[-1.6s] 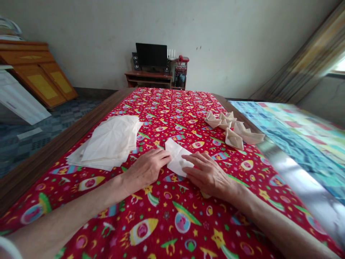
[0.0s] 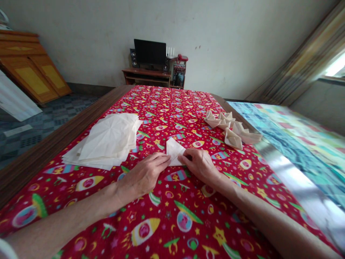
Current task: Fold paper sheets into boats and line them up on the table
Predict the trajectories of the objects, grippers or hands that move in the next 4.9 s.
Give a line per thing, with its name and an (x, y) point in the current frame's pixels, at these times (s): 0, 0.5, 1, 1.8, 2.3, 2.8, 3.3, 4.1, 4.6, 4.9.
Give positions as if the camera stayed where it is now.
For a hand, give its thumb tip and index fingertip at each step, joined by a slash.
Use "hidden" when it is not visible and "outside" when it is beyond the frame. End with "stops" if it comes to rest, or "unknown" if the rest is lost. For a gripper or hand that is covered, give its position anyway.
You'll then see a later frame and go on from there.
left hand: (161, 168)/(175, 161) (162, 169)/(177, 162) (163, 170)/(177, 163) (161, 171)/(175, 164) (165, 171)/(179, 164) (166, 171)/(178, 166) (161, 171)/(178, 163) (157, 172)/(174, 169) (174, 157)/(179, 148) (173, 158)/(180, 140)
right hand: (181, 157)/(186, 163) (181, 156)/(186, 162) (182, 156)/(186, 162) (182, 155)/(188, 159) (182, 155)/(187, 159) (181, 184)/(172, 168) (202, 176)/(189, 164) (191, 171)/(184, 170) (189, 162)/(194, 160) (190, 162)/(197, 161)

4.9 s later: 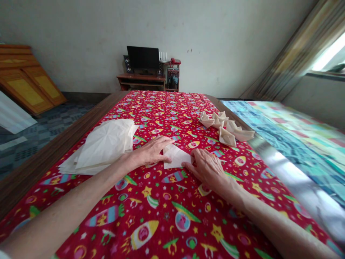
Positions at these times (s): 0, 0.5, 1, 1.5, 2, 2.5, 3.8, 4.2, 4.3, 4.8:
left hand: (170, 160)/(176, 142) (170, 161)/(178, 140) (170, 160)/(177, 139) (171, 160)/(177, 135) (172, 154)/(172, 134) (169, 152)/(167, 152) (173, 169)/(181, 157) (181, 175)/(184, 159) (181, 175)/(183, 158) (163, 170)/(167, 157)
right hand: (186, 163)/(194, 161) (187, 162)/(191, 163) (189, 162)/(190, 162) (190, 157)/(191, 159) (183, 152)/(188, 152) (184, 151)/(185, 152) (187, 159)/(185, 160) (181, 169)/(176, 153) (180, 173)/(175, 153) (186, 166)/(182, 157)

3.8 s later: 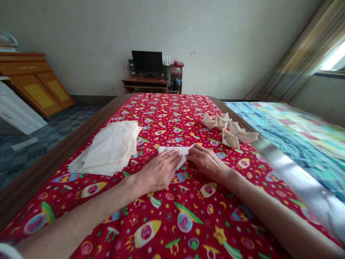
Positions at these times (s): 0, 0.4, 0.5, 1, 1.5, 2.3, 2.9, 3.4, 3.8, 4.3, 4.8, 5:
left hand: (176, 170)/(183, 158) (183, 176)/(186, 160) (183, 176)/(185, 160) (165, 170)/(170, 158) (166, 152)/(168, 149) (171, 157)/(178, 143) (173, 154)/(175, 156) (172, 162)/(172, 163) (171, 154)/(167, 159) (170, 153)/(165, 158) (177, 163)/(188, 159) (183, 170)/(191, 159)
right hand: (189, 160)/(188, 162) (183, 170)/(178, 154) (182, 174)/(178, 155) (188, 167)/(185, 158) (188, 162)/(186, 160) (192, 157)/(194, 142) (194, 156)/(193, 158) (195, 163)/(195, 165) (197, 158)/(198, 162) (197, 154)/(201, 161) stops

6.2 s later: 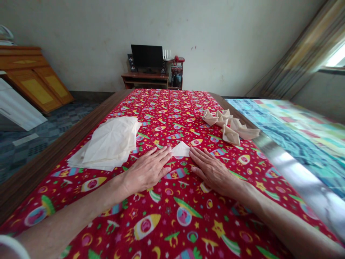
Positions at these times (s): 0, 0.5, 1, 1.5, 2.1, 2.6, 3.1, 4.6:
white folded paper sheet: (181, 150) (180, 150) (179, 148) (170, 140) (175, 151) (175, 157) stops
left hand: (170, 170)/(174, 155) (167, 155)/(173, 150) (170, 154)/(176, 148) (173, 145)/(171, 136) (167, 150)/(172, 136) (167, 154)/(176, 150) (167, 157)/(175, 148) (169, 163)/(173, 159)
right hand: (194, 170)/(187, 155) (188, 158)/(186, 154) (186, 155)/(182, 152) (180, 146)/(180, 148) (181, 146)/(181, 148) (181, 154)/(178, 154) (182, 156)/(179, 155) (181, 161)/(177, 161)

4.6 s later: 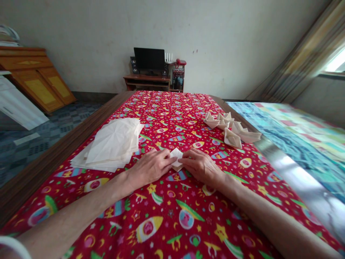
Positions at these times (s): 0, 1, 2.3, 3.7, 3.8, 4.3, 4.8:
left hand: (171, 165)/(175, 161) (167, 163)/(168, 162) (167, 156)/(163, 159) (167, 166)/(170, 158) (166, 165)/(168, 158) (164, 151)/(167, 157) (165, 150)/(166, 159)
right hand: (183, 164)/(179, 163) (183, 163)/(181, 165) (183, 156)/(188, 159) (193, 169)/(182, 164) (193, 168)/(183, 166) (178, 162)/(179, 157) (175, 161)/(176, 157)

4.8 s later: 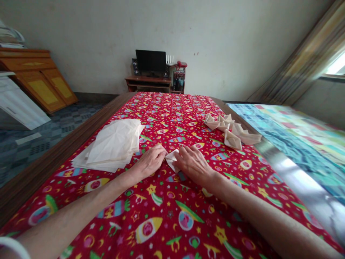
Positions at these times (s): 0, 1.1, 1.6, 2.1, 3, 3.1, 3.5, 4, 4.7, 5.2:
white folded paper sheet: (173, 160) (175, 155) (177, 149) (182, 158) (183, 165) (182, 166) (183, 166) (183, 164) (182, 162) (181, 162)
left hand: (165, 151)/(166, 159) (174, 159)/(172, 165) (174, 159)/(178, 151) (176, 166)/(182, 162) (176, 168)/(182, 163) (177, 172)/(183, 164) (178, 173)/(183, 164) (178, 172)/(176, 174) (177, 169)/(179, 170) (175, 164)/(172, 167)
right hand: (175, 161)/(176, 158) (180, 156)/(181, 159) (178, 153)/(178, 160) (190, 165)/(191, 160) (190, 165)/(185, 165) (189, 170)/(184, 166) (191, 182)/(184, 177) (194, 172)/(189, 172) (188, 169)/(187, 172) (187, 162)/(191, 167)

